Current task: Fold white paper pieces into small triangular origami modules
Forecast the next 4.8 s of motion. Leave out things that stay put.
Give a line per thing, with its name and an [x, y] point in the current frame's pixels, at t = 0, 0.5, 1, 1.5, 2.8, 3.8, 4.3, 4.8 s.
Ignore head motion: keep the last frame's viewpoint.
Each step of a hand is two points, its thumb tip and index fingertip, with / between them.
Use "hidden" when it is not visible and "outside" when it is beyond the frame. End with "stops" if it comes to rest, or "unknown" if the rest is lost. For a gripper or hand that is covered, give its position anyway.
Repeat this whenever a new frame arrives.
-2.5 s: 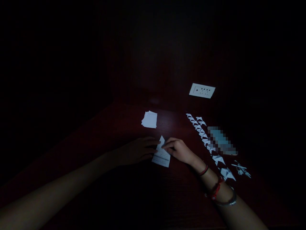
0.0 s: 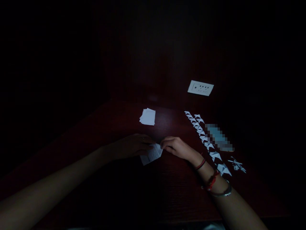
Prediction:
white printed paper piece: [151, 154] [151, 155] [151, 154] [152, 154] [152, 154] [153, 155] [151, 160] [150, 158]
left hand: [148, 152]/[156, 150] [148, 154]/[155, 150] [149, 152]/[157, 148] [148, 154]/[158, 149] [146, 154]/[158, 150] [150, 153]/[159, 149] [154, 149]/[153, 149] [154, 146]/[155, 148]
right hand: [165, 147]/[161, 152] [165, 149]/[161, 153] [166, 150]/[161, 154] [166, 150]/[159, 152] [172, 148]/[159, 148] [162, 149]/[161, 145] [160, 149]/[159, 148] [160, 146]/[157, 147]

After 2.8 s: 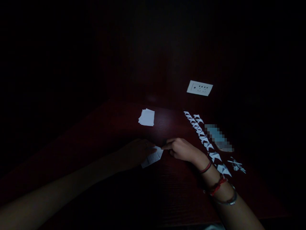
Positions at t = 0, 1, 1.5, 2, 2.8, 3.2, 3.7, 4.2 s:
white printed paper piece: [152, 157] [153, 157] [150, 163] [150, 161] [145, 153] [148, 161] [157, 156] [153, 156]
left hand: [146, 156]/[157, 151] [149, 156]/[159, 151] [153, 151]/[153, 151] [154, 148]/[155, 150] [149, 143]/[147, 146] [152, 147]/[154, 149] [148, 147]/[147, 149] [152, 146]/[151, 149]
right hand: [172, 150]/[159, 150] [162, 151]/[161, 147] [160, 151]/[159, 150] [160, 148]/[157, 149] [167, 144]/[166, 145] [161, 149]/[159, 150] [166, 145]/[164, 147] [162, 145]/[161, 145]

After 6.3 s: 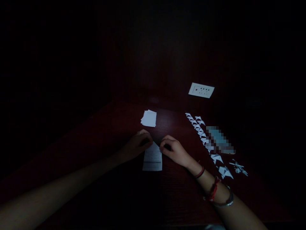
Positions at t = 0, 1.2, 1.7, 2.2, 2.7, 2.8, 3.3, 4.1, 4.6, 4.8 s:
white printed paper piece: [153, 157] [149, 158] [151, 159] [156, 154] [157, 151] [157, 151] [157, 151] [157, 153] stops
left hand: [153, 143]/[153, 142] [151, 146]/[152, 147] [150, 145]/[152, 147] [154, 150]/[156, 141] [153, 151]/[154, 140] [153, 150]/[155, 141] [153, 150]/[156, 144] [153, 151]/[156, 147] stops
right hand: [162, 148]/[161, 151] [161, 152]/[158, 146] [158, 155]/[158, 150] [164, 146]/[163, 149] [166, 145]/[165, 134] [166, 145]/[165, 132] [166, 145]/[163, 135] [167, 142]/[166, 139] [166, 144]/[164, 137] [166, 145]/[164, 138]

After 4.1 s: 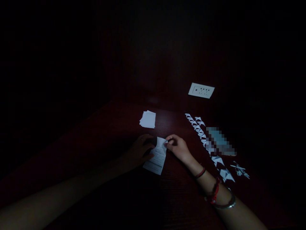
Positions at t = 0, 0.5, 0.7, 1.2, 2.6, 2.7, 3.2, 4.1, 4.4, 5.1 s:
white printed paper piece: [156, 157] [156, 156] [156, 156] [155, 156] [155, 159] [154, 160] [154, 163] [153, 160] [155, 161] [148, 163]
left hand: [153, 154]/[155, 149] [152, 154]/[157, 148] [152, 154]/[157, 150] [153, 153]/[154, 134] [149, 149]/[155, 145] [149, 148]/[155, 145] [147, 149]/[155, 145] [143, 150]/[153, 145] [150, 151]/[153, 143] [149, 149]/[155, 142]
right hand: [167, 145]/[166, 141] [166, 147]/[164, 140] [166, 148]/[163, 140] [162, 147]/[162, 140] [161, 154]/[156, 147] [161, 155]/[156, 147] [160, 155]/[155, 146] [163, 154]/[158, 151] [161, 155]/[157, 153] [165, 151]/[161, 141]

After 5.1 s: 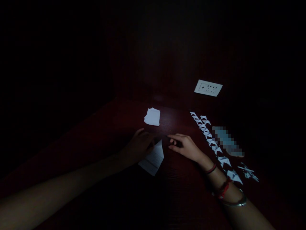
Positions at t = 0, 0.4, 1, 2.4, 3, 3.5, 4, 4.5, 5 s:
white printed paper piece: [153, 159] [148, 162] [149, 162] [165, 152] [166, 149] [164, 152] [162, 153] stops
left hand: [153, 145]/[159, 138] [153, 153]/[158, 154] [148, 158]/[158, 156] [153, 158]/[161, 150] [154, 161]/[161, 151] [153, 157]/[160, 150] [151, 155]/[158, 151] [149, 154]/[159, 150] [150, 153]/[159, 148]
right hand: [170, 148]/[166, 138] [167, 155]/[160, 153] [167, 156]/[159, 155] [167, 149]/[166, 138] [171, 146]/[171, 143] [167, 149]/[164, 150] [167, 152]/[161, 147] [169, 160]/[159, 151] [169, 160]/[159, 152]

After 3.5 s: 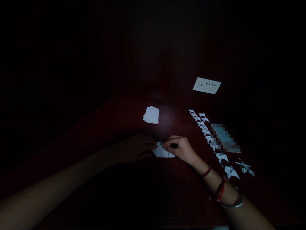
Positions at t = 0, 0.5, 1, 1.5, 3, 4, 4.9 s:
left hand: [152, 155]/[159, 148] [150, 153]/[157, 149] [148, 152]/[158, 148] [149, 151]/[158, 146] [152, 155]/[159, 148] [150, 153]/[159, 148] [144, 151]/[160, 148]
right hand: [166, 147]/[163, 148] [166, 150]/[160, 145] [167, 158]/[157, 149] [168, 158]/[158, 150] [166, 161]/[158, 151] [170, 163]/[161, 159] [170, 151]/[162, 148]

